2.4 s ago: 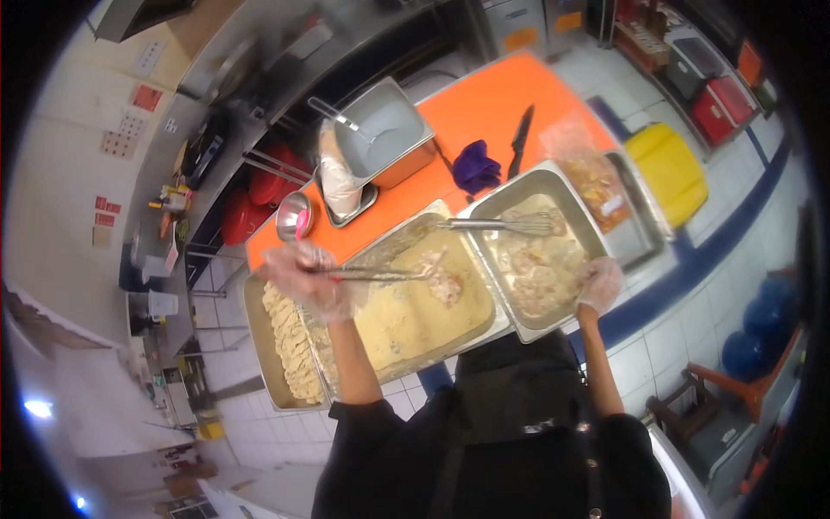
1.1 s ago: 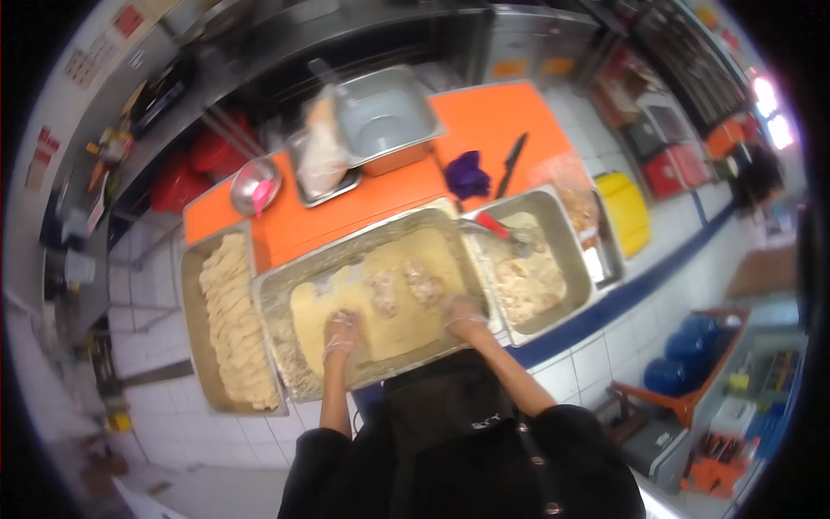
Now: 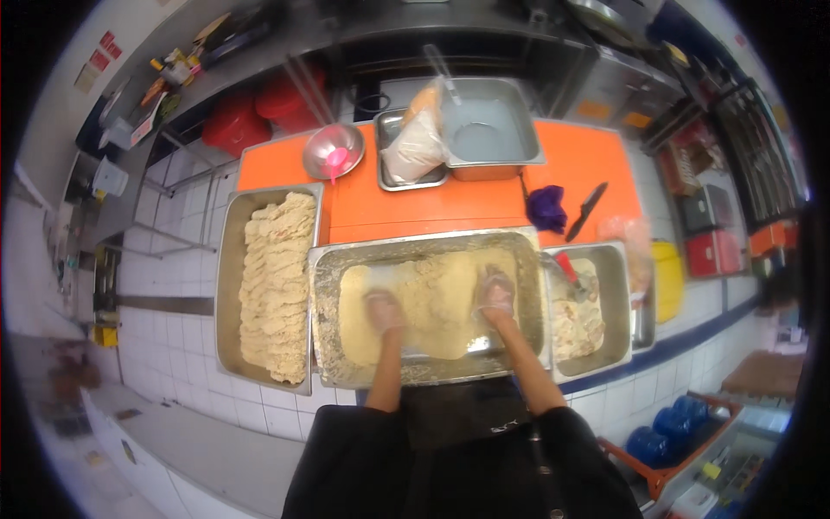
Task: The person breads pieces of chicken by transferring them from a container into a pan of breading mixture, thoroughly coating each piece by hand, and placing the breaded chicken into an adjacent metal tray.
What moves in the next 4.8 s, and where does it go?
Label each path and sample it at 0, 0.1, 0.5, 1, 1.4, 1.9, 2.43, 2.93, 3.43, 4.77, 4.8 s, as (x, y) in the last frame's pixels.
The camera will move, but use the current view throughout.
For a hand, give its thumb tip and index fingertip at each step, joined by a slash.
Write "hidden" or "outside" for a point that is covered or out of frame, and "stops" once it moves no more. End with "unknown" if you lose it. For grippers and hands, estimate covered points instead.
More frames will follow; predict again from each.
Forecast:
chicken piece: hidden hidden (437, 301) (433, 311) (445, 308) (416, 299) (425, 303) (434, 306) (437, 314) (443, 315) (445, 316)
chicken piece: hidden hidden (474, 298) (472, 307) (482, 308) (482, 303) (477, 303) (472, 303) (469, 310) (480, 323) (481, 323)
left hand: (391, 297)/(383, 294) (406, 291)/(399, 284) (447, 287)/(440, 288) (450, 304)/(443, 296) (456, 301)/(447, 301) (423, 296)/(410, 288) (445, 338)/(437, 341) (444, 294)/(439, 297) (451, 301)/(439, 295) (454, 312)/(444, 306) (454, 313)/(443, 312)
right hand: (477, 276)/(482, 278) (467, 273)/(471, 275) (464, 292)/(467, 285) (462, 304)/(467, 291) (467, 305)/(473, 296) (471, 304)/(478, 293) (444, 340)/(452, 344) (460, 298)/(464, 296) (459, 296)/(463, 298) (460, 313)/(463, 318) (460, 317)/(464, 322)

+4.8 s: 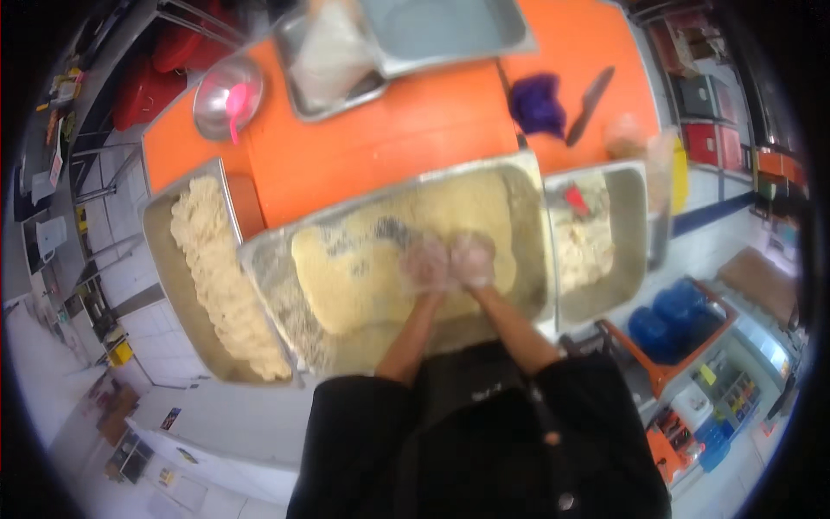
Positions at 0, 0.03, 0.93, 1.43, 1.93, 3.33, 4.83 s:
chicken piece: (427, 257) (429, 257) hidden hidden (415, 252) (407, 257) (326, 298)
chicken piece: (471, 253) (472, 253) hidden hidden (454, 238) (462, 237) (341, 299)
left hand: (440, 250)/(427, 242) (440, 251)/(427, 247) (396, 268)/(384, 267) (390, 238)/(391, 233) (426, 240)/(418, 239) (421, 239)/(405, 236) (289, 310)/(315, 271)
right hand: (447, 247)/(452, 250) (448, 251)/(453, 254) (462, 264)/(477, 251) (457, 223)/(459, 221) (438, 235)/(444, 231) (444, 239)/(448, 228) (304, 300)/(321, 276)

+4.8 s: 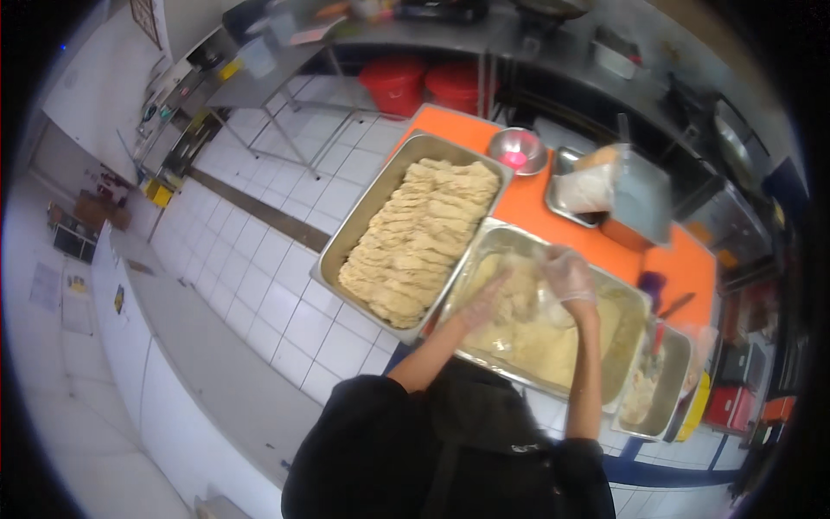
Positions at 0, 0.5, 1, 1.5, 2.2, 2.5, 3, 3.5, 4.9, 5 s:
metal tongs with red handle: (656, 343) (656, 343) (656, 343) (656, 343) (634, 356) (626, 360) (632, 349) (624, 367) (642, 356) (638, 353)
metal whisk: (646, 346) (646, 346) (646, 346) (646, 346) (646, 346) (646, 346) (666, 387) (656, 384) (660, 396) (649, 403)
chicken piece: (516, 288) (364, 273) hidden hidden hidden hidden hidden hidden hidden hidden
chicken piece: (525, 296) (370, 278) hidden hidden hidden hidden hidden hidden hidden hidden
left hand: (496, 269)/(516, 270) (378, 282)/(363, 275) (450, 258)/(451, 265) (561, 319)/(551, 323) (658, 362)/(659, 350) (645, 353)/(642, 354) (654, 344)/(650, 344) (648, 368)/(634, 374) (667, 355)/(658, 358) (662, 353)/(652, 356)
right hand: (540, 262)/(552, 262) (535, 289)/(537, 298) (542, 300)/(518, 291) (639, 353)/(633, 350) (641, 368)/(645, 359) (655, 352)/(654, 350) (675, 381)/(676, 380) (673, 379)/(666, 382) (675, 392)/(668, 391) (670, 399)/(665, 400)

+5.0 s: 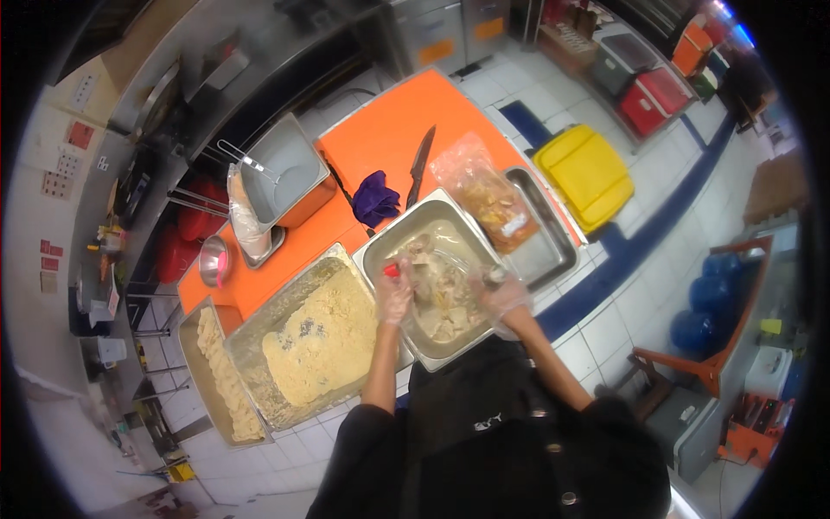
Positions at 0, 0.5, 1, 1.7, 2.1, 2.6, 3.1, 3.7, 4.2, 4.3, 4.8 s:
metal tongs with red handle: (403, 274) (420, 312) (417, 256) (411, 307) (409, 249) (422, 317) (398, 253) (402, 302) (411, 243) (413, 241) (391, 257)
metal whisk: (475, 288) (468, 255) (477, 301) (463, 258) (478, 285) (445, 268) (482, 289) (457, 255) (483, 295) (489, 289) (464, 260)
left hand: (403, 261)/(409, 266) (422, 298)/(424, 298) (431, 244)/(431, 247) (410, 286)/(420, 286) (411, 231)/(417, 239) (421, 297)/(428, 297) (403, 233)/(410, 241) (395, 287)/(406, 286) (408, 217)/(416, 240) (414, 217)/(415, 243) (372, 228)/(380, 242)
right hand: (471, 276)/(481, 271) (456, 253)/(465, 254) (480, 292)/(485, 287) (462, 260)/(465, 258) (471, 276)/(481, 274) (447, 278)/(450, 267) (484, 280)/(493, 278) (455, 255)/(454, 252) (486, 288)/(494, 281) (492, 282)/(497, 276) (468, 249)/(467, 258)

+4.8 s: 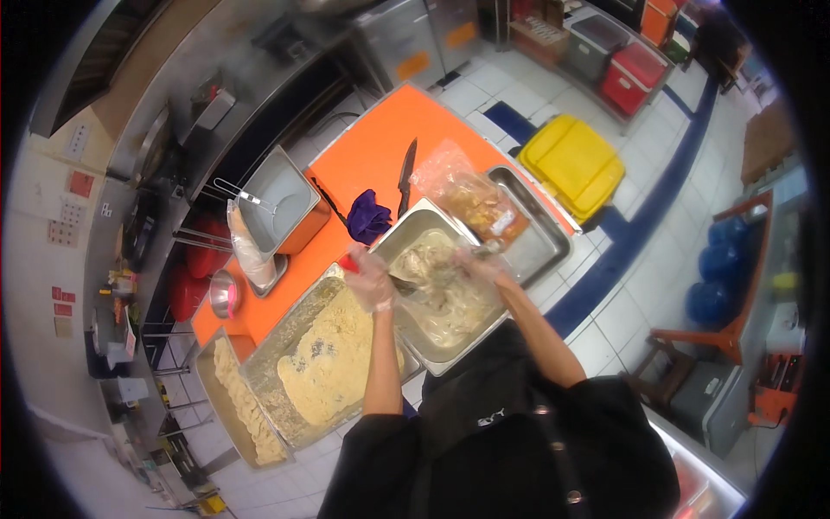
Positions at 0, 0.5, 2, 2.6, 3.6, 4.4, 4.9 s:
metal tongs with red handle: (379, 275) (384, 325) (326, 353) (346, 361) (407, 291) (409, 330) (403, 276)
metal whisk: (451, 266) (439, 247) (419, 245) stops
left hand: (351, 251)/(364, 263) (369, 309)/(372, 310) (248, 378)/(283, 361) (319, 362)/(335, 355) (409, 277)/(412, 283) (399, 311)/(404, 321) (401, 254)/(400, 263)
right hand: (449, 254)/(451, 263) (437, 215)/(453, 218) (486, 242)/(491, 242) stops

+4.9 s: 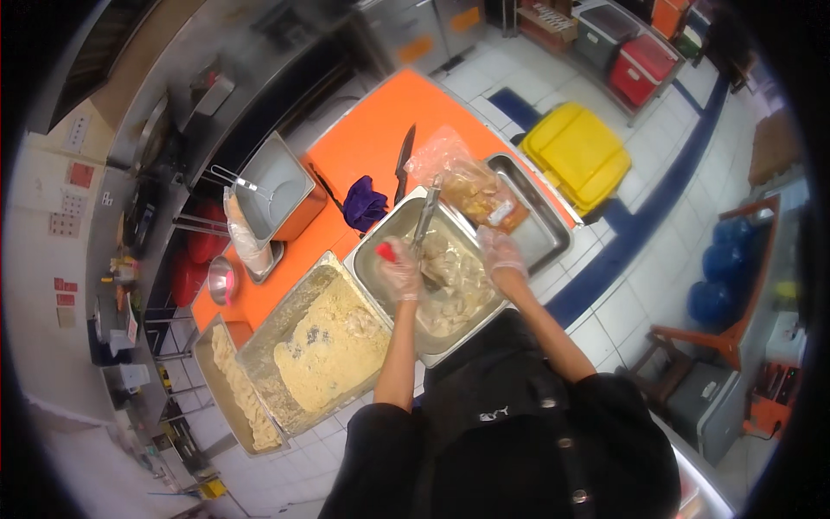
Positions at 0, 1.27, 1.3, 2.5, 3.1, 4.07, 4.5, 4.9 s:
metal tongs with red handle: (406, 262) (324, 386) (323, 382) (351, 289) stops
chicken piece: (437, 275) (343, 346) (343, 346) (343, 346) hidden (365, 345) (349, 337) hidden
left hand: (404, 241)/(403, 249) (309, 378)/(317, 379) (307, 377)/(316, 376) (376, 368)/(377, 365) (324, 307)/(326, 307) (347, 345)/(354, 337) (372, 367)/(374, 367) (313, 334)/(316, 340)
right hand: (491, 235)/(492, 235) (497, 244)/(497, 230) (500, 242)/(500, 228) (393, 347)/(400, 343) (344, 297)/(352, 292) (353, 326)/(363, 317) (391, 352)/(399, 349) (369, 327)/(377, 324)

